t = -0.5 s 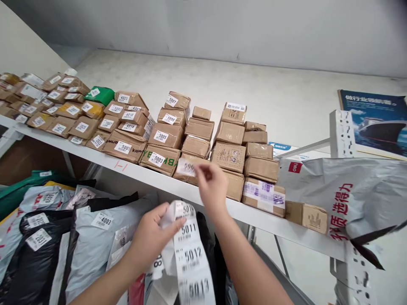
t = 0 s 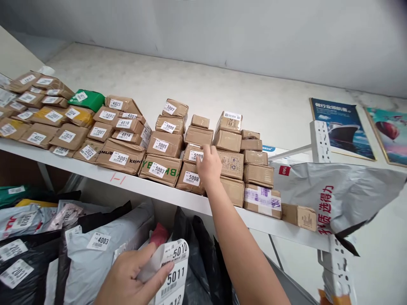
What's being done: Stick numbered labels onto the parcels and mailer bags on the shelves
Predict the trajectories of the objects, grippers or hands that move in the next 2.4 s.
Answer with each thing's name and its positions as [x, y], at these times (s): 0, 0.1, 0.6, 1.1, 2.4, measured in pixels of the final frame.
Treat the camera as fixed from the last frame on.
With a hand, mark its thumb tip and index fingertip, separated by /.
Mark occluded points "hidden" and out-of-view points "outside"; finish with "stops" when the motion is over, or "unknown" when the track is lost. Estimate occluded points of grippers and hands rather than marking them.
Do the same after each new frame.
strip of numbered labels: [170, 275] [165, 275] [149, 277] [152, 263] [146, 241]
white label 5010: [176, 252] [167, 245] [159, 230] [154, 210] [190, 136]
white label 5011: [172, 278] [167, 272] [159, 257] [161, 234] [148, 211]
white label 5012: [170, 300] [161, 300] [145, 298] [153, 264] [148, 233]
white label 5013: hidden hidden hidden [144, 295] [146, 258]
left hand: [170, 257]/[159, 272] [165, 253]/[156, 267] [162, 226]/[163, 229] [164, 212]/[165, 211] [147, 216]/[148, 226]
right hand: [199, 158]/[199, 150] [195, 161]/[193, 156] [162, 233]/[168, 222] [160, 214]/[169, 204] [156, 192]/[154, 189]

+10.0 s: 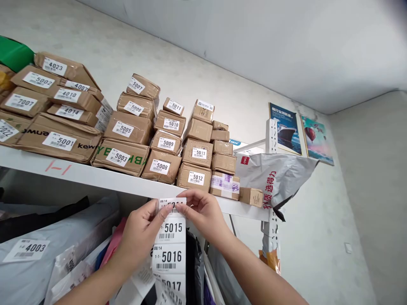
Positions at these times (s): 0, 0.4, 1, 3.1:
strip of numbered labels: [170, 252] [179, 247] [157, 240] hidden
small cardboard box with white tape: [203, 111] [203, 111] [203, 111] [204, 98]
white label 5014: [172, 205] [199, 131] stops
white label 5015: [170, 230] [184, 212] [169, 194] hidden
white label 5016: [169, 258] [183, 233] [162, 217] hidden
white label 5017: [170, 286] [181, 259] [156, 244] hidden
left hand: [172, 204]/[168, 216] [181, 219]/[178, 221] [156, 201]/[158, 213] unknown
right hand: [174, 207]/[175, 202] [201, 135]/[200, 135] [174, 166]/[171, 159] [198, 100]/[219, 92]

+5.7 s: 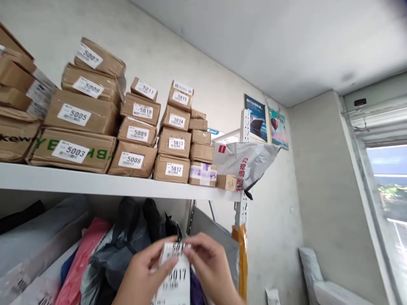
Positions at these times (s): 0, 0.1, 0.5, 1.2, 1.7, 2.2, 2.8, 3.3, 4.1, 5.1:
strip of numbered labels: [174, 280] [180, 290] [199, 284] [204, 272] [193, 245] [204, 219] [194, 222] [194, 206] [186, 209] [174, 207]
white label 5016: [177, 249] [184, 241] [198, 236] [201, 178] stops
white label 5017: [176, 275] [182, 265] [198, 257] [206, 234] [193, 207] [199, 158] [201, 152] stops
white label 5018: hidden [181, 299] [199, 288] [205, 255] [192, 224] [205, 179] [197, 181] [200, 140] stops
white label 5019: hidden hidden outside [207, 282] [196, 245] [207, 192] [197, 198] [198, 173] [191, 174] [177, 170]
white label 5020: hidden hidden hidden hidden hidden [207, 208] [196, 214] [199, 186] [192, 191] [179, 191]
white label 5021: hidden hidden hidden hidden hidden [208, 227] [197, 233] [199, 202] [191, 209] [178, 209]
left hand: [183, 252]/[183, 242] [187, 246]/[187, 237] [199, 241]/[195, 227] [208, 235]/[201, 244] [195, 209]/[193, 220] [210, 185]/[201, 186] [198, 182]/[195, 181] [200, 176]/[190, 177] [190, 180]/[182, 182] [182, 167]/[175, 175]
right hand: [182, 250]/[179, 248] [190, 241]/[188, 239] [203, 240]/[202, 235] [206, 178]/[203, 177] [201, 193]/[198, 190] [204, 156]/[203, 157] [199, 175]/[198, 173] [203, 138]/[203, 140] [211, 137]/[210, 131] [179, 171]/[181, 167]

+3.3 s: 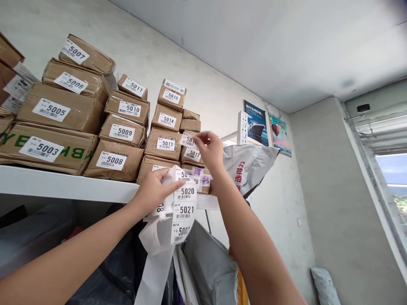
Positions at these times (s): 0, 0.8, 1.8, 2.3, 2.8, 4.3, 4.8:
strip of numbered labels: [178, 216] [166, 219] [149, 217] [150, 211] [135, 216] [133, 229] [139, 232]
white label 5019: [184, 176] [174, 176] [156, 171] [190, 121] stops
white label 5020: [186, 192] [175, 198] [158, 197] [164, 177] [148, 179] [144, 193] [152, 195]
white label 5021: [184, 211] [172, 220] [154, 219] [159, 199] [143, 204] [138, 220] [147, 221]
left hand: [187, 180]/[177, 182] [172, 184]/[166, 186] [162, 168]/[157, 178] [153, 180]/[151, 186] [134, 185]/[134, 189] [128, 198]/[121, 209] [139, 200]/[127, 214]
right hand: [193, 139]/[194, 140] [204, 138]/[203, 133] [159, 172]/[162, 168] [197, 120]/[194, 120] [196, 121]/[194, 119] [188, 165]/[202, 164] [190, 180]/[195, 169]

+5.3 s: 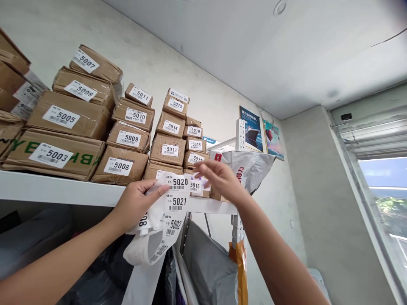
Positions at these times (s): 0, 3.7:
strip of numbered labels: [169, 216] [147, 242]
white label 5020: [177, 182] [196, 122]
white label 5021: [176, 202] [163, 211]
left hand: [170, 186]/[166, 195] [152, 205]/[137, 220]
right hand: [193, 170]/[195, 165] [158, 213]/[154, 202]

